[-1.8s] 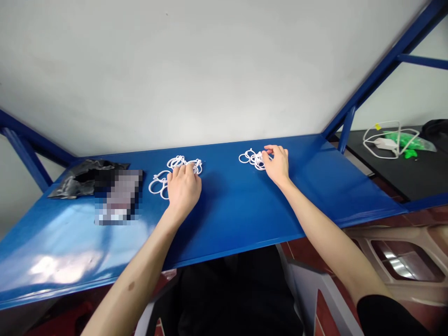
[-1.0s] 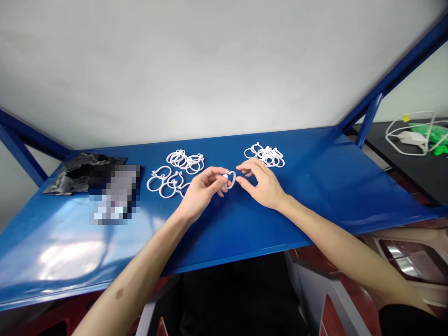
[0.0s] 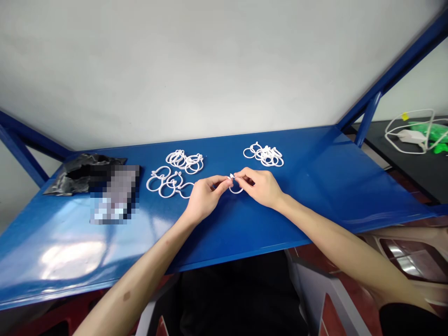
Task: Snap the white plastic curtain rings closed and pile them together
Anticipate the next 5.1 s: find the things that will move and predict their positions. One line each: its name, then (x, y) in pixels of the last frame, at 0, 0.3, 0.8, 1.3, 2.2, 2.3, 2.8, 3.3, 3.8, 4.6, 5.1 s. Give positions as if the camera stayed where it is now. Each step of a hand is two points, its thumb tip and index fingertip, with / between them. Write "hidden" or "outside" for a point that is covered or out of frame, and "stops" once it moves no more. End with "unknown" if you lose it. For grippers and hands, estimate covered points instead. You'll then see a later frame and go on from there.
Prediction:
white plastic curtain ring: (236, 185) (235, 188) (233, 188) (254, 159) (251, 160) (251, 160) (251, 160) (251, 160) (251, 160) hidden hidden
white plastic curtain ring: hidden hidden hidden hidden (230, 180) (231, 179) (231, 182) (231, 185) (231, 190) (253, 164) (255, 166)
white plastic curtain ring: hidden hidden hidden hidden (199, 166) (199, 166) (199, 166) (199, 166) (199, 166) (201, 166) (229, 175)
white plastic curtain ring: hidden hidden hidden hidden (188, 174) (188, 174) (188, 174) (188, 174) (188, 174) (201, 176) (209, 177)
left hand: (232, 179)/(233, 182) (230, 181)/(232, 184) (228, 179)/(232, 182) (197, 168)/(197, 166) (238, 194)/(236, 197) (232, 187)/(232, 189) (227, 181)/(230, 183) (225, 183)/(229, 186) (226, 187)/(229, 193) (202, 169)/(204, 171) (232, 187)/(234, 187)
right hand: (237, 178)/(235, 180) (235, 183)/(231, 185) (233, 183)/(229, 186) (255, 158)/(252, 154) (233, 182)/(235, 184) (234, 182)/(236, 183) (235, 181)/(235, 185) (235, 182)/(235, 188) (236, 188)/(234, 194) (252, 160)/(253, 157) (235, 183)/(235, 187)

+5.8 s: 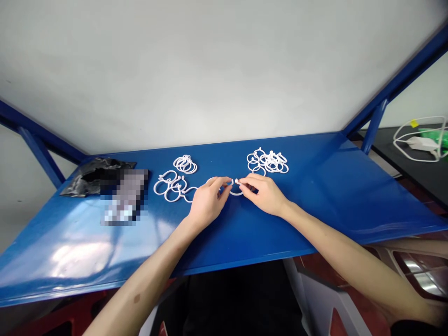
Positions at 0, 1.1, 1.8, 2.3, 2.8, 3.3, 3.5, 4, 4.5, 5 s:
white plastic curtain ring: (236, 188) (244, 185) (249, 175) stops
white plastic curtain ring: (213, 181) (213, 181) (225, 184) (231, 183) (230, 186) (237, 190) (238, 194) (235, 195) (236, 191) (260, 166)
white plastic curtain ring: (190, 194) (190, 194) (190, 194) (190, 194) (190, 194) (190, 194) (190, 194) (190, 194) (190, 194) (203, 193)
left hand: (230, 187)/(232, 181) (228, 187)/(231, 182) (223, 188)/(225, 191) (232, 185)/(230, 174) (234, 183)/(231, 183) (233, 185)/(233, 183) (234, 187)/(232, 187) (232, 188)/(232, 189) (231, 187)/(232, 186) (201, 186)/(201, 189)
right hand: (241, 185)/(236, 185) (243, 178)/(241, 180) (244, 181)/(240, 180) (235, 201)/(231, 180) (234, 198)/(234, 189) (242, 185)/(235, 183) (241, 188)/(233, 187) (238, 193)/(233, 193) (239, 186)/(235, 187) (259, 162)/(254, 156)

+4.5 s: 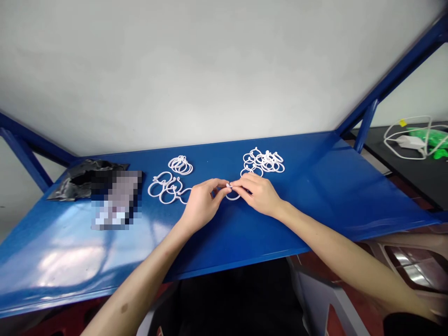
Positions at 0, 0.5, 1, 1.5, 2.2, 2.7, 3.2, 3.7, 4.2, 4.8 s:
white plastic curtain ring: (232, 191) (256, 166) hidden hidden hidden hidden hidden hidden hidden hidden
white plastic curtain ring: (186, 196) (199, 194) (224, 195) (232, 183) (234, 195) (234, 191) (233, 196) (254, 170) hidden hidden
white plastic curtain ring: hidden hidden hidden hidden hidden hidden hidden hidden (189, 166) (232, 187)
left hand: (227, 188)/(228, 187) (197, 187)/(197, 190) (222, 190)/(218, 194) (224, 187)/(227, 183) (223, 187)/(229, 186) (229, 186)/(231, 188) (225, 192)/(233, 194) (185, 170)/(186, 165) (194, 172)/(193, 173) (235, 199)/(233, 200)
right hand: (235, 187)/(231, 187) (255, 162)/(249, 156) (229, 204)/(224, 198) (233, 190)/(235, 192) (234, 189)/(232, 188) (236, 186)/(235, 188) (234, 195)/(232, 197) (251, 164)/(248, 164) (251, 166)/(248, 162) (236, 187)/(231, 184)

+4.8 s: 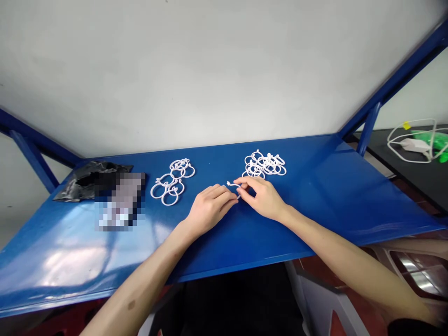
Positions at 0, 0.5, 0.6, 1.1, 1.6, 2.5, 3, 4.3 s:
white plastic curtain ring: (234, 189) (233, 190) (232, 192) (233, 194) (234, 198) (254, 188) stops
white plastic curtain ring: hidden hidden hidden hidden hidden hidden (231, 187) (237, 196)
left hand: (237, 201)/(235, 202) (227, 186)/(227, 190) (228, 186)/(228, 191) (229, 189)/(229, 194) (227, 192)/(228, 198) (185, 173)/(184, 175) (235, 200)/(234, 202) (232, 190)/(235, 198)
right hand: (238, 189)/(232, 186) (239, 188)/(233, 185) (238, 190)/(231, 187) (236, 191)/(233, 192) (235, 195)/(233, 197) (257, 166)/(253, 164) (237, 191)/(237, 193) (238, 189)/(236, 191)

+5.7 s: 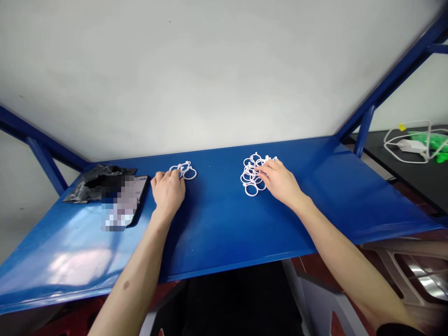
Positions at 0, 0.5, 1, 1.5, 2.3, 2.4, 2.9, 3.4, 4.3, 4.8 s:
white plastic curtain ring: (174, 171) (217, 180) (231, 189) (230, 192) (258, 171) hidden hidden hidden hidden hidden
white plastic curtain ring: (189, 174) (189, 174) (189, 174) (189, 174) (189, 174) (189, 174) (204, 177) (235, 188) (243, 187) (232, 194)
white plastic curtain ring: hidden (183, 167) (183, 167) (183, 167) (183, 167) (183, 167) (198, 172) (223, 185) (216, 190) (214, 187)
left hand: (182, 178)/(180, 172) (221, 188)/(220, 189) (229, 193)/(228, 189) (229, 194)/(231, 195) (207, 180)/(207, 175) (197, 178)/(194, 172) (206, 183)/(207, 184) (232, 199)/(236, 197) (215, 187)/(213, 190) (229, 193)/(231, 196)
right hand: (259, 173)/(255, 170) (238, 187)/(235, 185) (239, 190)/(234, 190) (236, 196)/(231, 199) (256, 173)/(252, 175) (260, 173)/(256, 175) (255, 174)/(249, 173) (239, 190)/(234, 187) (244, 183)/(238, 184) (236, 194)/(230, 194)

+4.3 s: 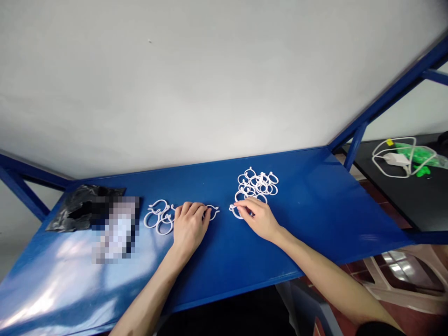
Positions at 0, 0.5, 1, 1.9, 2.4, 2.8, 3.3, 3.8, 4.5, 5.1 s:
white plastic curtain ring: (238, 211) (227, 219) (235, 215) hidden hidden hidden hidden hidden (242, 211) (242, 211)
white plastic curtain ring: (211, 212) (209, 211) (214, 214) (224, 219) (221, 222) (223, 228) (229, 217) (228, 221) (256, 196) hidden
left hand: (210, 208)/(208, 210) (223, 217)/(226, 218) (224, 219)/(225, 215) (218, 214)/(218, 218) (220, 215)/(221, 215) (224, 221)/(226, 221) (223, 215)/(225, 214) (224, 218)/(227, 216) (196, 202)/(197, 195) (164, 204)/(166, 202)
right hand: (239, 206)/(233, 207) (230, 220)/(224, 219) (236, 210)/(229, 210) (228, 221)/(226, 212) (228, 222)/(225, 215) (225, 225)/(226, 225) (236, 212)/(235, 216) (232, 218)/(230, 223) (254, 192)/(250, 192) (269, 191)/(265, 191)

